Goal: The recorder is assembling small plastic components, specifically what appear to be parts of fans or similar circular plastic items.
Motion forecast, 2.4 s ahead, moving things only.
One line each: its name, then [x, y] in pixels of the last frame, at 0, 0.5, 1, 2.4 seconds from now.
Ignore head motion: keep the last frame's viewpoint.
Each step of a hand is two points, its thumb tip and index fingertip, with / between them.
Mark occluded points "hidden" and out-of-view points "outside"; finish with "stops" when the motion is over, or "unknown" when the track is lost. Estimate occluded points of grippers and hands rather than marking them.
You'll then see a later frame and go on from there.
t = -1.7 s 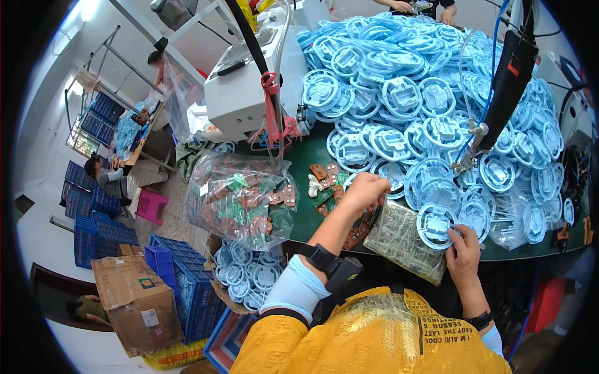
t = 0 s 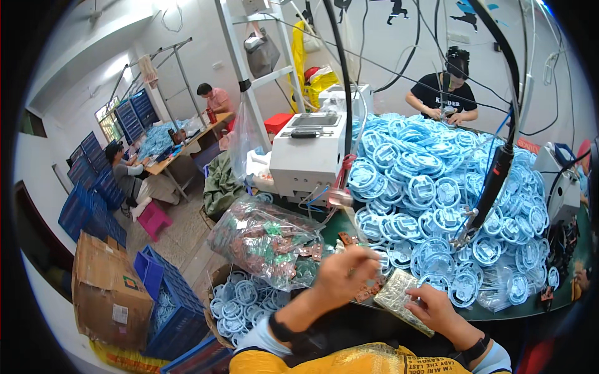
metal rod tool with a round head: [354, 224] [195, 167] [248, 130] hidden
left hand: [369, 258]/[372, 253] [218, 170]/[222, 169] [253, 134]/[253, 133] [249, 149]/[250, 143]
right hand: [408, 307]/[409, 296] [440, 313]/[446, 314] [457, 320]/[462, 314] [447, 331]/[457, 310]

